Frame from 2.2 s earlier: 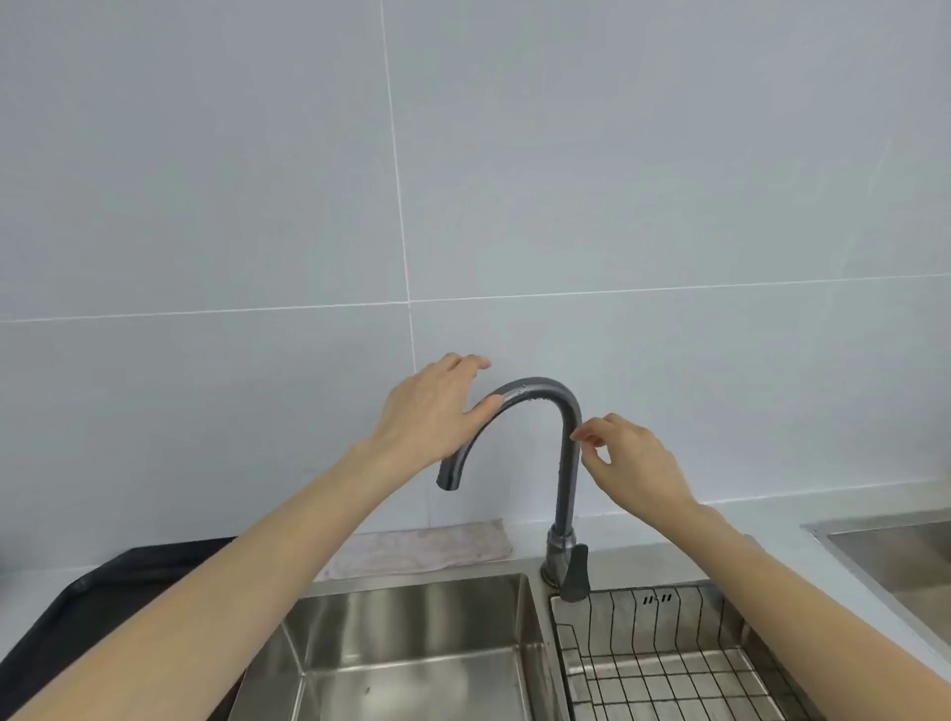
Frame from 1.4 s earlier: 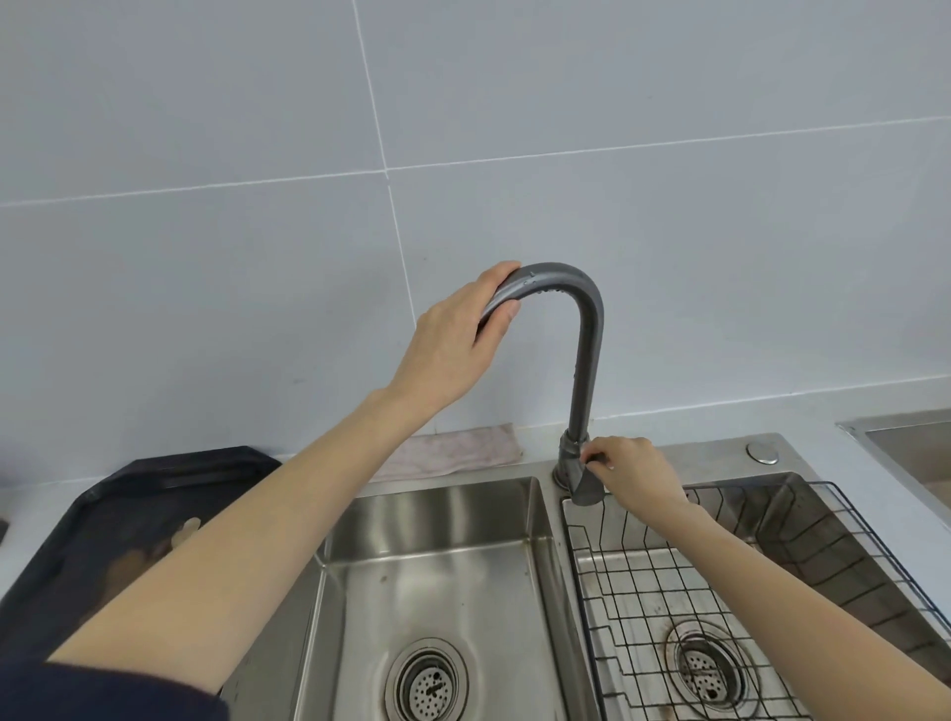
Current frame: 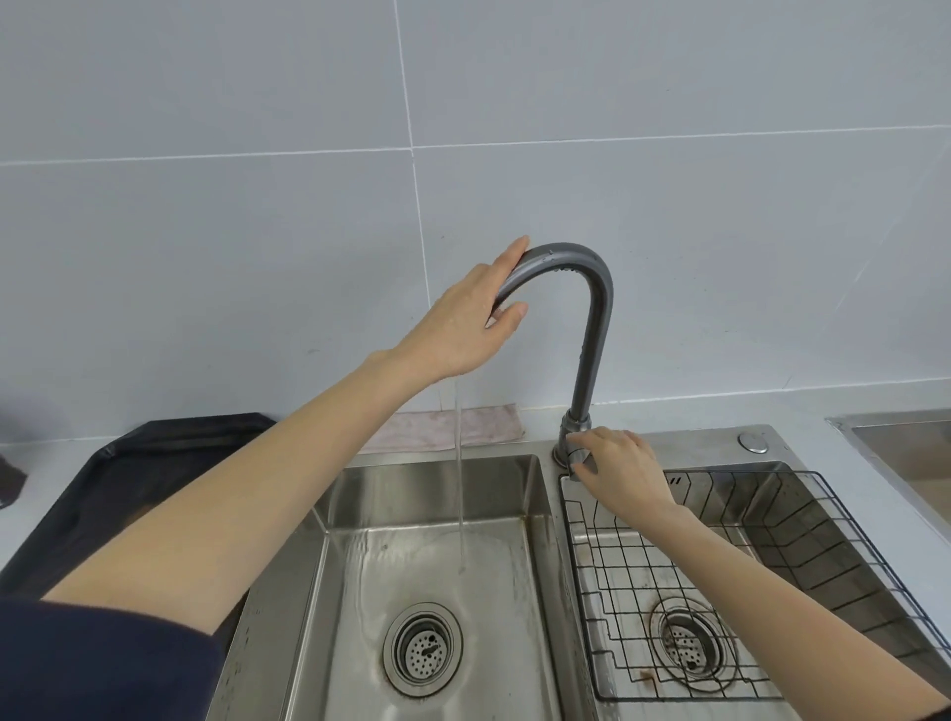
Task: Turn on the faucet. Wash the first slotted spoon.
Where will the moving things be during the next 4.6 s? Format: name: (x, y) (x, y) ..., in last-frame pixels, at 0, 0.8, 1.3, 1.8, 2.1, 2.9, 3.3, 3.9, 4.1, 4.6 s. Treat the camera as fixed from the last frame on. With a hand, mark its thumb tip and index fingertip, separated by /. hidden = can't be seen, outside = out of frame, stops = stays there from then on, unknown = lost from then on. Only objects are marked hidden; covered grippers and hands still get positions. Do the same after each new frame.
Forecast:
long twisted metal spoon with fork end: hidden (184, 581) (184, 581) (187, 581) (195, 578) (268, 544) (382, 538) (465, 527) (472, 520) (472, 514)
left hand: (524, 296)/(526, 231) (281, 497)/(247, 430) (164, 584)/(157, 562) (185, 580)/(181, 589) (193, 574)/(192, 583) (277, 560)/(281, 564) (394, 564)/(396, 560) (465, 477)/(471, 483) (469, 435)/(478, 449) (468, 417)/(473, 417)
right hand: (575, 452)/(566, 427) (403, 531)/(424, 475) (230, 575)/(246, 559) (166, 625)/(204, 600) (191, 604)/(214, 590) (276, 602)/(284, 596) (394, 619)/(392, 613) (484, 594)/(472, 590) (479, 583)/(473, 578) (470, 569)/(478, 569)

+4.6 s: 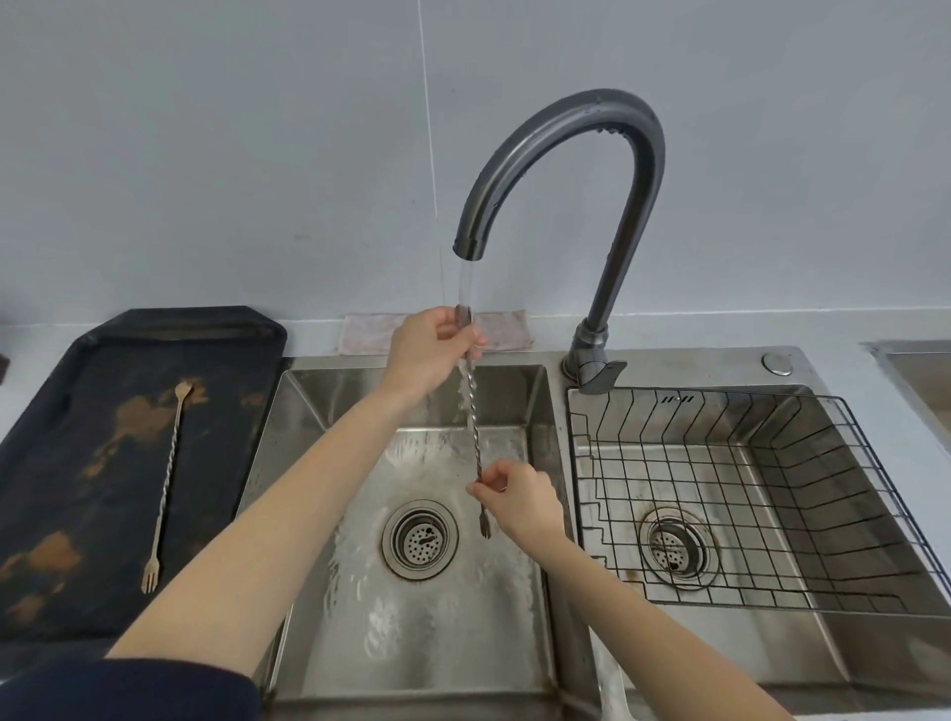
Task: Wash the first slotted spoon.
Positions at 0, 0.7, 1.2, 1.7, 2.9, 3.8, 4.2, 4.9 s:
long twisted metal spoon with fork end: (474, 424) (464, 398) (431, 386) (426, 408) (478, 360) (426, 344) (396, 416) (421, 527)
left hand: (475, 320)/(480, 321) (461, 350)/(445, 329) (392, 392)/(410, 402) (417, 440)/(424, 456) (481, 324)/(491, 329) (387, 284)/(406, 282) (345, 393)/(352, 391) (367, 525)/(379, 528)
right hand: (469, 477)/(478, 477) (466, 455)/(471, 448) (473, 370)/(453, 366) (447, 328)/(445, 331) (499, 342)/(495, 329) (483, 411)/(481, 413) (485, 435)/(480, 432) (496, 516)/(488, 516)

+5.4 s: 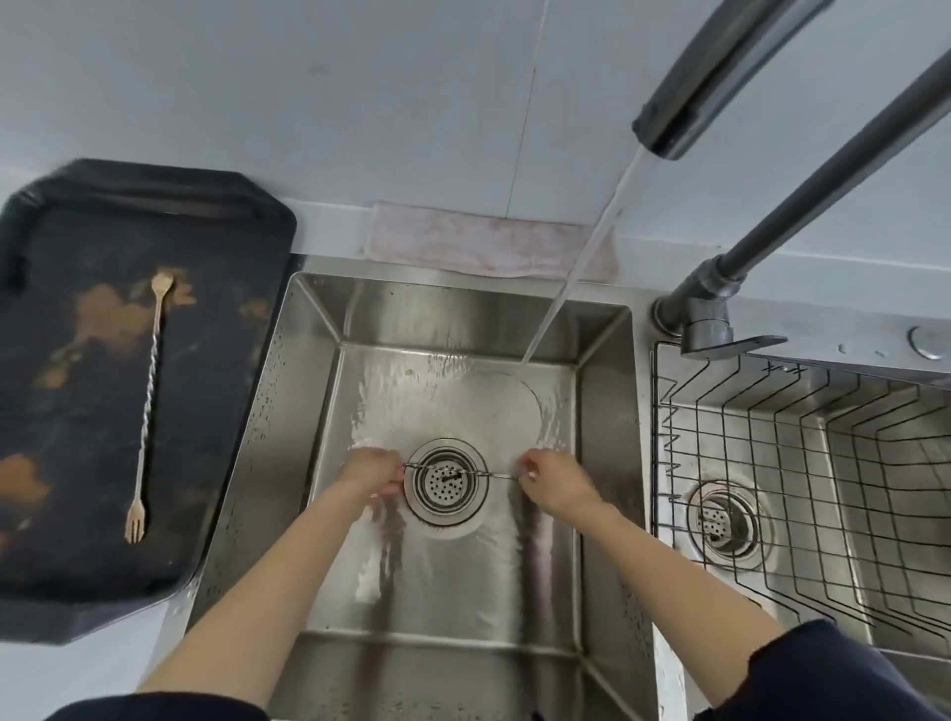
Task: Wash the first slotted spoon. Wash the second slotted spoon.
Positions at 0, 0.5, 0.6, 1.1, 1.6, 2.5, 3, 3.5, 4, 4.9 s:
long twisted metal spoon with fork end: (149, 404) (149, 404) (149, 404) (149, 404) (155, 410) (345, 419) (465, 417) (474, 410) (494, 414) (549, 384)
left hand: (394, 457)/(405, 467) (301, 413)/(313, 405) (239, 414)/(255, 404) (147, 439)/(130, 442) (148, 439)/(133, 448) (321, 461)/(332, 462) (421, 456)/(441, 464) (442, 460)/(460, 461) (485, 459)/(499, 412) (584, 282)/(582, 297)
right hand: (530, 472)/(519, 461) (413, 468)/(418, 443) (364, 465)/(365, 448) (168, 442)/(171, 436) (160, 427)/(174, 413) (400, 341)/(395, 320) (544, 322)/(548, 315) (559, 273)/(553, 249) (551, 306)/(580, 244) (530, 448)/(542, 468)

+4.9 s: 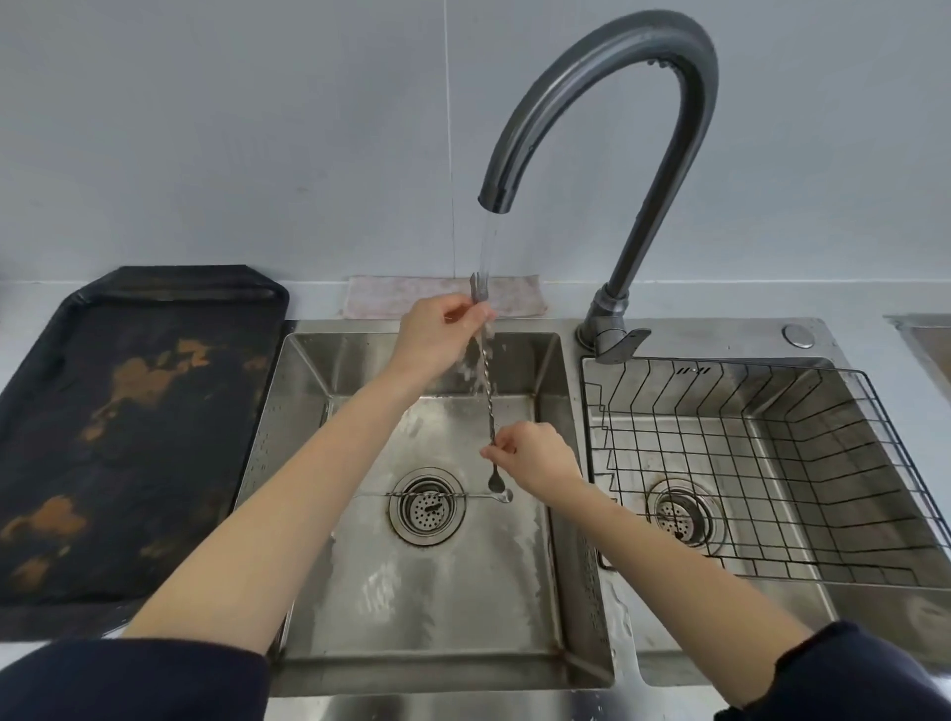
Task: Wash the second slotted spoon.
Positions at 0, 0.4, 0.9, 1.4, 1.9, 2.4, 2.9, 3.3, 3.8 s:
long twisted metal spoon with fork end: (487, 387) (489, 376) (485, 373) (469, 355) (455, 330) (473, 329) (497, 320) (461, 338) (437, 385)
left hand: (491, 301)/(495, 314) (492, 292)/(494, 303) (486, 290)/(497, 284) (468, 334)/(477, 337) (426, 332)/(433, 330) (474, 334)/(481, 346) (477, 322)/(485, 319) (441, 304)/(463, 309) (387, 333)/(396, 336)
right hand: (483, 445)/(496, 462) (489, 435)/(493, 451) (485, 434)/(487, 454) (488, 403)/(487, 419) (475, 310)/(470, 318) (474, 276)/(463, 299) (541, 298)/(541, 291) (526, 392)/(514, 385) (498, 435)/(489, 433)

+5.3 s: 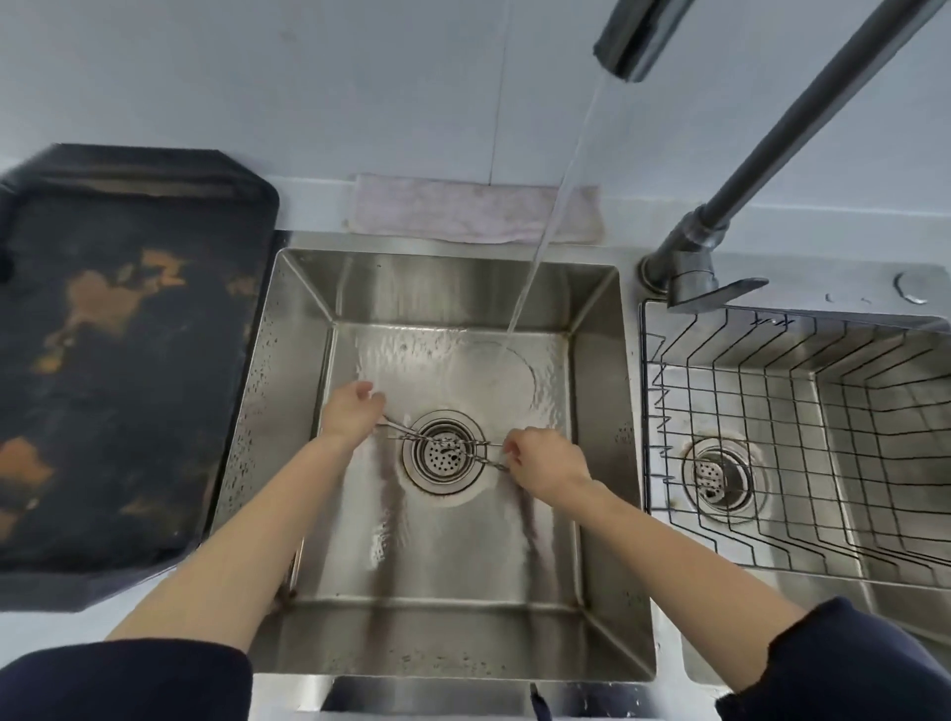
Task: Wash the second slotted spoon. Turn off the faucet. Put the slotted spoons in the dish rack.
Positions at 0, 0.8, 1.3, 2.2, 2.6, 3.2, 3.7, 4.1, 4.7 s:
left hand: (380, 393)/(370, 386) (676, 66)/outside outside outside outside (497, 233)/(489, 159) (441, 382)/(438, 352) (436, 428)/(440, 418) (434, 437)/(440, 432)
right hand: (515, 449)/(506, 443) (687, 349)/(665, 323) (761, 281)/(745, 273) (769, 242)/(747, 244) (780, 252)/(744, 236) (579, 341)/(562, 304) (525, 398)/(512, 387) (499, 440)/(492, 441) (499, 454)/(487, 451)

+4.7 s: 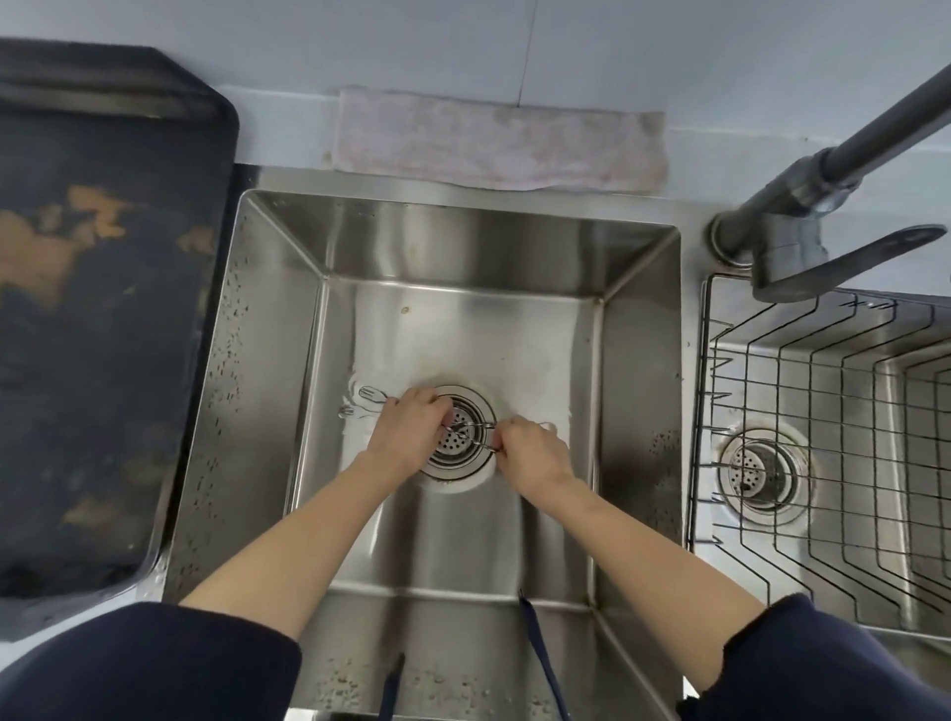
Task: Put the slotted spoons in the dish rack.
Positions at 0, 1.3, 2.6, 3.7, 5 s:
long twisted metal spoon with fork end: (464, 433) (632, 502) (851, 407) (841, 420) (841, 420)
left hand: (439, 418)/(445, 410) (624, 481)/(612, 464) (796, 391)/(790, 383) (862, 413)/(833, 385) (400, 437)/(402, 394)
right hand: (512, 441)/(498, 434) (762, 513)/(719, 477) (937, 416)/(904, 405) (943, 465)/(919, 414) (519, 441)/(511, 404)

